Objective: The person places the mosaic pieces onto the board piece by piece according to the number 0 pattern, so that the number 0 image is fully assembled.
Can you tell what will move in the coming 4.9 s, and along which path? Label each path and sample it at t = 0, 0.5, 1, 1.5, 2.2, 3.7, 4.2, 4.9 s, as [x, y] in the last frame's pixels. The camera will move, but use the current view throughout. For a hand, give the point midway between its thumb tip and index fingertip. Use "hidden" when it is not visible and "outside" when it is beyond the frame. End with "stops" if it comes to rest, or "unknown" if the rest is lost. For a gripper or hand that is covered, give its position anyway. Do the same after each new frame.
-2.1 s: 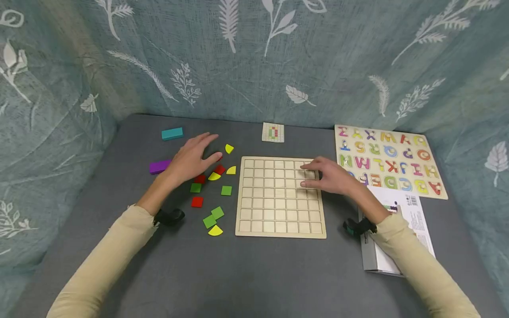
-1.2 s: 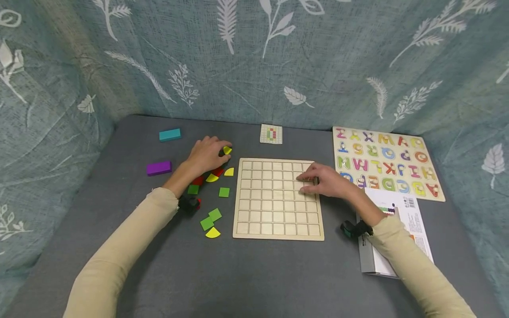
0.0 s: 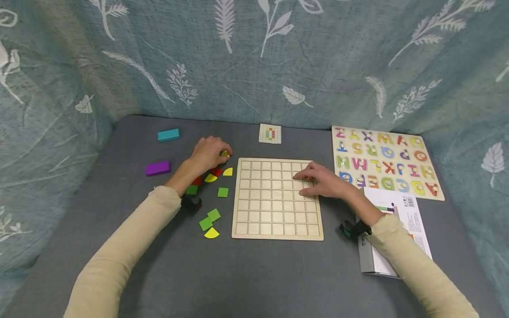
yellow quarter-circle mosaic piece: [225, 154] [226, 154] [225, 153] [227, 153] [259, 172] [266, 174] stops
left hand: [222, 157] [222, 158] [222, 158] [224, 158] [255, 175] [239, 188] [188, 206] [185, 203]

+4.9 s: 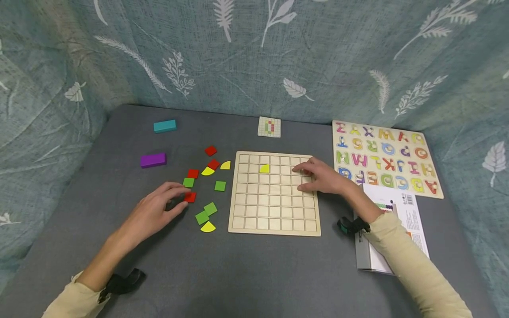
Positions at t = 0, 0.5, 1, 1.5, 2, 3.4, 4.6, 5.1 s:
yellow quarter-circle mosaic piece: [208, 227] [208, 227] [208, 227] [208, 227] [211, 225] [207, 224] [208, 211] [201, 208]
left hand: [181, 197] [187, 201] [187, 206] [206, 232] [202, 231] [200, 230] [204, 215] [199, 209]

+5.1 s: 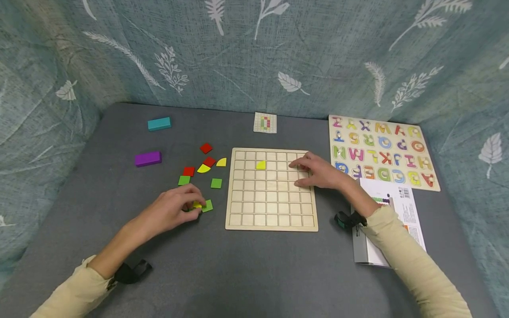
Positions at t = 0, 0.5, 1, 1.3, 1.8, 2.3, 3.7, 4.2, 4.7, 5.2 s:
yellow quarter-circle mosaic piece: [197, 206] [198, 203] [209, 186] [225, 180] [275, 164] [283, 164] stops
left hand: [195, 207] [193, 204] [203, 189] [220, 183] [267, 169] [276, 169] [170, 184] [169, 184] [172, 180] [182, 175]

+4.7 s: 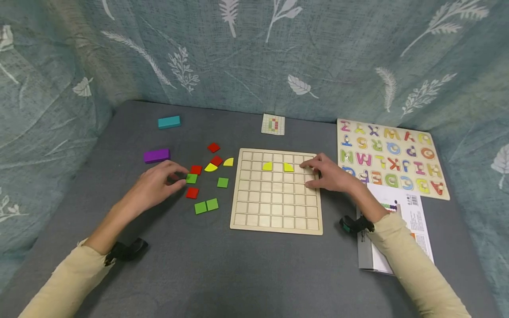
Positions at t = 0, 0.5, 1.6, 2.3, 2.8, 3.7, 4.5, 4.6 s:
red square mosaic piece: [214, 148] [214, 148] [213, 147] [218, 147] [273, 165] [278, 167] stops
left hand: [180, 178] [190, 173] [210, 152] [216, 152] [265, 169] [255, 172] [186, 186] [188, 190]

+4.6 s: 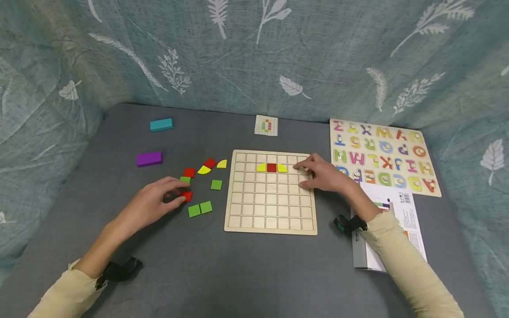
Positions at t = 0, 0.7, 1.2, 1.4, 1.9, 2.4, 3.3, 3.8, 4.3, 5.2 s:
red square mosaic piece: [187, 196] [187, 196] [187, 196] [188, 197] [188, 197] [188, 198] [188, 202] [207, 189] [271, 180] [283, 179]
left hand: [181, 193] [181, 195] [180, 196] [181, 196] [181, 197] [181, 198] [182, 206] [203, 193] [264, 184] [271, 184]

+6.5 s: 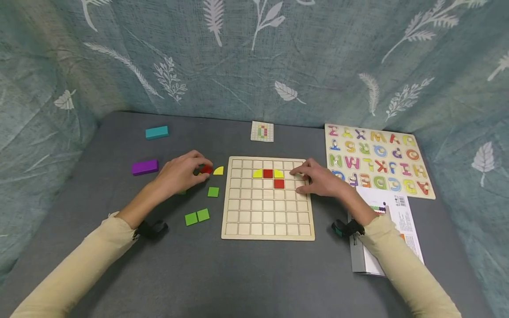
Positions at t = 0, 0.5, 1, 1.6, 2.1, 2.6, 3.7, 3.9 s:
red square mosaic piece: [207, 170] [207, 170] [207, 168] [219, 166] [257, 181] [276, 190] stops
left hand: [202, 172] [204, 173] [204, 172] [216, 170] [250, 184] [268, 193] stops

